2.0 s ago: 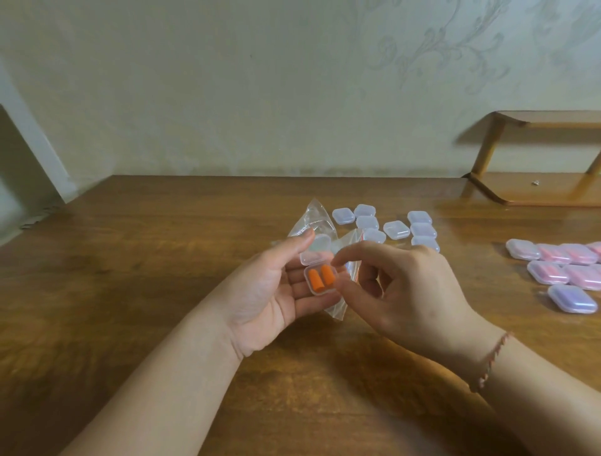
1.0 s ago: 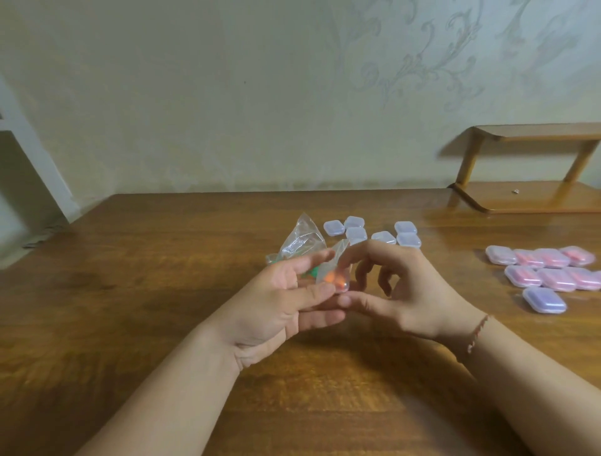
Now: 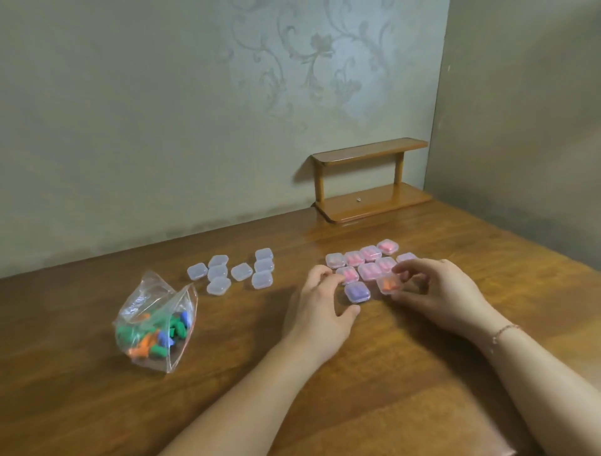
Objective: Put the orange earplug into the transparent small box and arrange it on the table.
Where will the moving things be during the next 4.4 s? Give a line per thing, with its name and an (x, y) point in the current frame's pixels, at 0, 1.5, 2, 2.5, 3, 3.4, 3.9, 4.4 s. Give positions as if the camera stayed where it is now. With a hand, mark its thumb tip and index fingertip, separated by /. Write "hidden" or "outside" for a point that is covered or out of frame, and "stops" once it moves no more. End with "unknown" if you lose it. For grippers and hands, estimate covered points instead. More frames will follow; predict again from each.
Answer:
small clear box with orange earplugs: (389, 283) (278, 297) (278, 297) (278, 297) (278, 297) (278, 297) hidden hidden
small clear hinged box: (219, 286) (218, 285) (137, 317) (143, 315) (142, 313) (136, 316) (134, 318) (86, 300)
left hand: (359, 301)/(346, 270) (120, 320)/(126, 311) (102, 301)/(157, 303) (109, 307)/(141, 298) (88, 303)/(140, 291) (97, 314)/(148, 292) (103, 323)/(140, 298) (70, 300)/(101, 285)
right hand: (387, 293)/(389, 271) (206, 298)/(213, 281) (135, 320)/(123, 299) (143, 319)/(148, 312) (134, 317)/(131, 301) (140, 317)/(145, 315) (136, 312)/(150, 314) (171, 294)/(175, 296)

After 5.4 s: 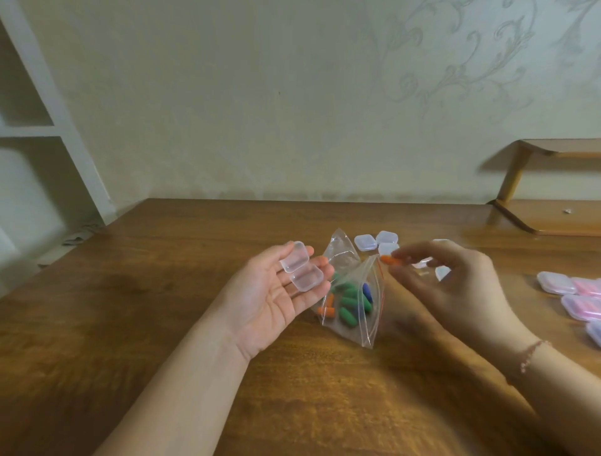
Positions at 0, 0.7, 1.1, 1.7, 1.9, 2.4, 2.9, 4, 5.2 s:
small clear hinged box: (301, 267) (335, 291) (293, 268) (296, 279) (298, 281) (307, 287) (308, 288) (297, 268) (333, 295)
orange foam earplug: (389, 260) (333, 303) (292, 280) (295, 291) (298, 293) (307, 297) (315, 296) (295, 281) (330, 306)
orange foam earplug: hidden hidden hidden hidden hidden hidden hidden (362, 308) (343, 299)
left hand: (298, 244)/(317, 251) (334, 258)/(357, 275) (286, 239)/(306, 251) (295, 253)/(307, 265) (298, 254)/(309, 265) (308, 262)/(317, 269) (308, 263)/(319, 272) (289, 244)/(309, 250) (340, 263)/(357, 267)
right hand: (386, 270)/(389, 262) (342, 311)/(327, 305) (388, 278)/(379, 287) (324, 315)/(322, 301) (323, 319)/(324, 307) (326, 319)/(331, 307) (328, 312)/(334, 309) (367, 311)/(359, 302) (350, 309)/(344, 306)

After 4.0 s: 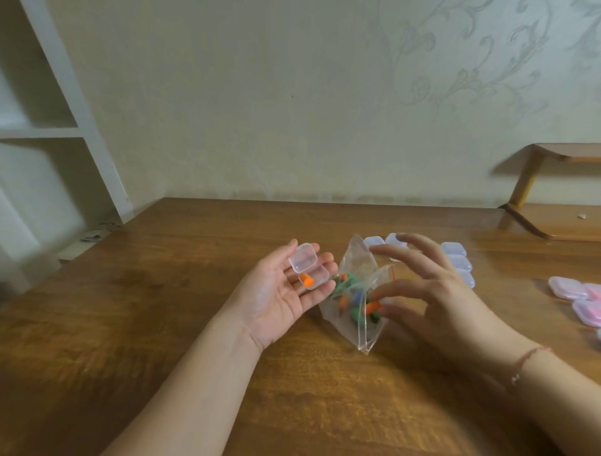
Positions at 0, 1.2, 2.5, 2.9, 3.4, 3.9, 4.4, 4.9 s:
small clear hinged box: (309, 267) (345, 292) outside outside outside hidden hidden hidden
small clear hinged box: (399, 252) (399, 252) (399, 252) (399, 252) (399, 252) (399, 252) (384, 243) (374, 278)
orange foam earplug: (306, 279) (340, 304) hidden hidden hidden hidden hidden hidden
orange foam earplug: (372, 307) (353, 298) hidden hidden hidden hidden hidden hidden
left hand: (302, 243)/(321, 250) (351, 263)/(367, 267) outside outside (505, 310)/(502, 297) (357, 265)/(360, 267) (345, 238)/(370, 258) (385, 255)/(400, 263)
right hand: (376, 310)/(368, 301) (360, 307)/(354, 304) outside outside (566, 335)/(563, 320) (393, 258)/(410, 250) (388, 247)/(399, 232) (387, 285)/(395, 289)

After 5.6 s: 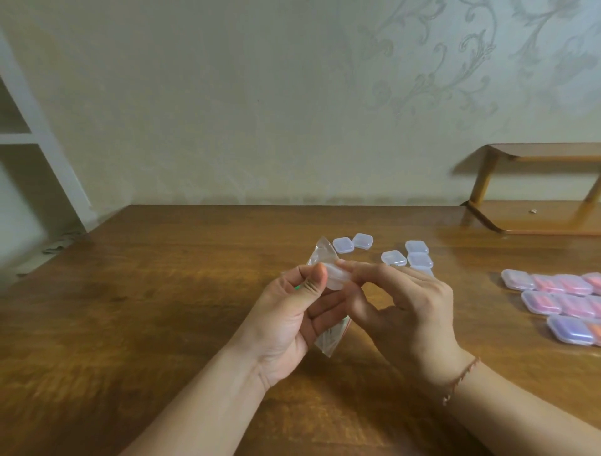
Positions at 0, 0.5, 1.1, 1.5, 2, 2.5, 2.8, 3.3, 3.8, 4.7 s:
small clear hinged box: (333, 276) (269, 238) (269, 243) (277, 249) (279, 249) (324, 269) (326, 273) (280, 259) (277, 267) (287, 278)
orange foam earplug: hidden (307, 306) (307, 306) (307, 306) (309, 303) (328, 276) (322, 280) (284, 274) (274, 277) (282, 286)
clear zip bag of earplugs: (327, 303) (327, 303) (327, 303) (327, 303) (327, 303) (327, 303) (327, 303) (327, 303) (327, 303) (333, 292)
left hand: (328, 268)/(348, 268) (265, 238)/(283, 237) (268, 242)/(278, 246) (274, 246)/(282, 251) (272, 247)/(283, 251) (320, 267)/(336, 264) (322, 273)/(339, 268) (290, 253)/(305, 255) (283, 249)/(286, 249) (290, 252)/(302, 264)
right hand: (350, 277)/(346, 270) (355, 286)/(353, 291) (309, 319)/(320, 315) (317, 315)/(318, 314) (310, 308)/(313, 313) (338, 281)/(331, 275) (332, 284)/(325, 277) (367, 265)/(359, 262) (326, 283)/(317, 281) (319, 288)/(328, 261)

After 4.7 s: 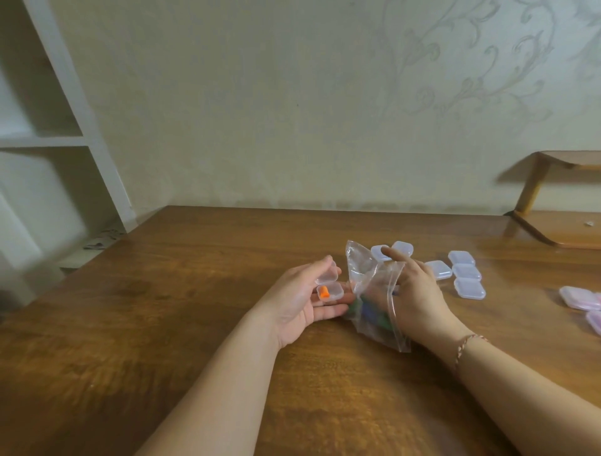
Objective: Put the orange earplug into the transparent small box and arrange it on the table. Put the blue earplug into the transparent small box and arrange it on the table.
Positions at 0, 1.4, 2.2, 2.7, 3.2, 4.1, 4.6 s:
small clear hinged box: (329, 285) (328, 278) (403, 310) (412, 331) (593, 358) outside hidden
orange foam earplug: (324, 292) (322, 290) (398, 324) hidden hidden hidden hidden
orange foam earplug: hidden (445, 297) (413, 322) hidden hidden hidden hidden
left hand: (335, 258)/(344, 271) (325, 246)/(342, 264) (395, 278)/(424, 293) (423, 331)/(425, 293) (600, 375)/(598, 334) outside outside
right hand: (361, 296)/(368, 269) (453, 306)/(452, 307) (421, 335)/(428, 337) (427, 361)/(416, 318) outside/(599, 351) outside outside

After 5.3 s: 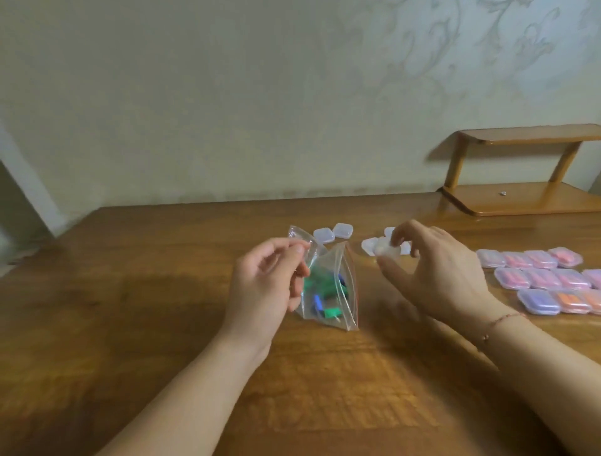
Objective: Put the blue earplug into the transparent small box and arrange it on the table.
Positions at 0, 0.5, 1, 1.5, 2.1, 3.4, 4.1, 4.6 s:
small clear hinged box: (387, 248) (337, 275) (338, 271) (284, 239) (276, 267) (316, 284) (311, 275) (308, 281)
blue foam earplug: (318, 304) (318, 304) (318, 304) (318, 304) (318, 305) (321, 294) (312, 289) (308, 294)
left hand: (301, 246)/(311, 247) (326, 259)/(349, 254) (329, 271)/(343, 255) (278, 239)/(300, 231) (284, 255)/(291, 253) (304, 247)/(333, 267) (299, 250)/(328, 262) (299, 251)/(322, 267)
right hand: (378, 255)/(394, 243) (341, 287)/(354, 283) (350, 276)/(355, 278) (357, 266)/(354, 258) (318, 304)/(309, 294) (331, 296)/(318, 286) (364, 264)/(359, 260) (360, 277)/(350, 282)

